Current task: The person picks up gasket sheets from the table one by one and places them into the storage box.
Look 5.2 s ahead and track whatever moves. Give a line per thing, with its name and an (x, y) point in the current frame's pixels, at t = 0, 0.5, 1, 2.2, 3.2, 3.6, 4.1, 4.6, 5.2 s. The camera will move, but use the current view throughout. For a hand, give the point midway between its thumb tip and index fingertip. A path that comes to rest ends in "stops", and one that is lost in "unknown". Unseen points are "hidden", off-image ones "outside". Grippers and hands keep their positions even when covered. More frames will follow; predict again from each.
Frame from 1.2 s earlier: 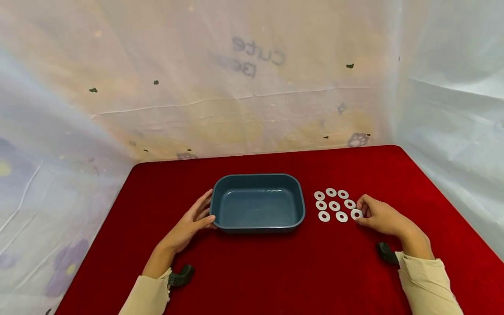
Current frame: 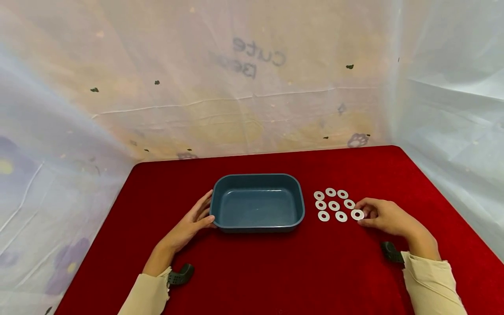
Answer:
silver ring gasket: (358, 214) (352, 207) (337, 196) (323, 195) (310, 201) (305, 201) (287, 214) stops
right hand: (355, 218) (349, 211) (334, 200) (320, 199) (306, 205) (301, 206) (299, 207) (326, 198) (345, 197)

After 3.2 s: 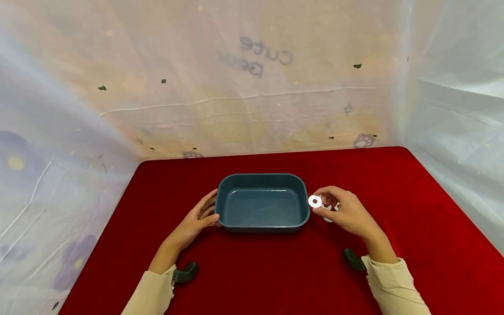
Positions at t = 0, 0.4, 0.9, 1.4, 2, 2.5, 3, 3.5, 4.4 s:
silver ring gasket: (315, 201) (309, 202) (291, 214) stops
right hand: (311, 205) (305, 206) (303, 207) (331, 198) (350, 198) (351, 205) stops

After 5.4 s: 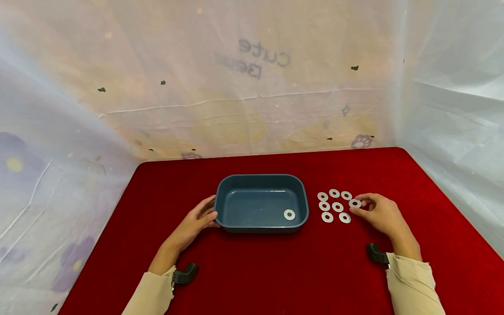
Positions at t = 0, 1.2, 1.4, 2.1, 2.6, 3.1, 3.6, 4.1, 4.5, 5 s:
silver ring gasket: (355, 204) (351, 196) (351, 196) (344, 195) (340, 194) (332, 195) (328, 196) (324, 197) (319, 199) (311, 204)
right hand: (351, 206) (348, 200) (347, 200) (342, 199) (336, 199) (329, 199) (325, 200) (320, 202) (315, 204) (306, 208)

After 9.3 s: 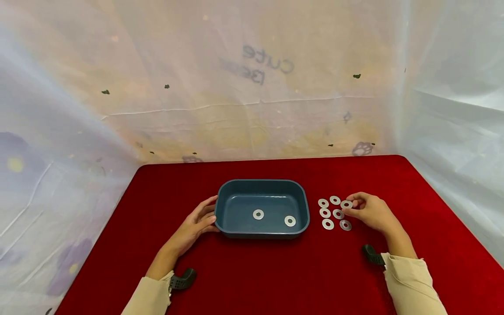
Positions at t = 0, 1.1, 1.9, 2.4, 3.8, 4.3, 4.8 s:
silver ring gasket: (346, 205) (341, 206) (339, 205) (337, 204) (313, 209) (306, 210) (305, 209)
right hand: (342, 207) (337, 209) (335, 209) (333, 208) (309, 212) (302, 213) (302, 212)

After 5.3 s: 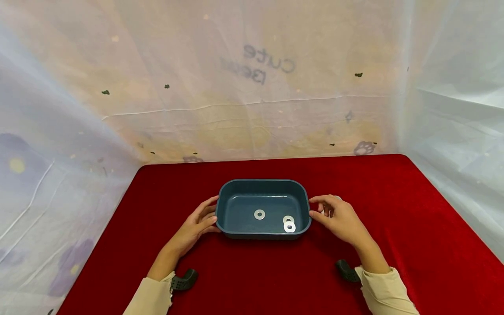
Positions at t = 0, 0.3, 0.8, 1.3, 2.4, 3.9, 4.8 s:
right hand: (308, 209) (325, 206) (341, 214) (346, 226) stops

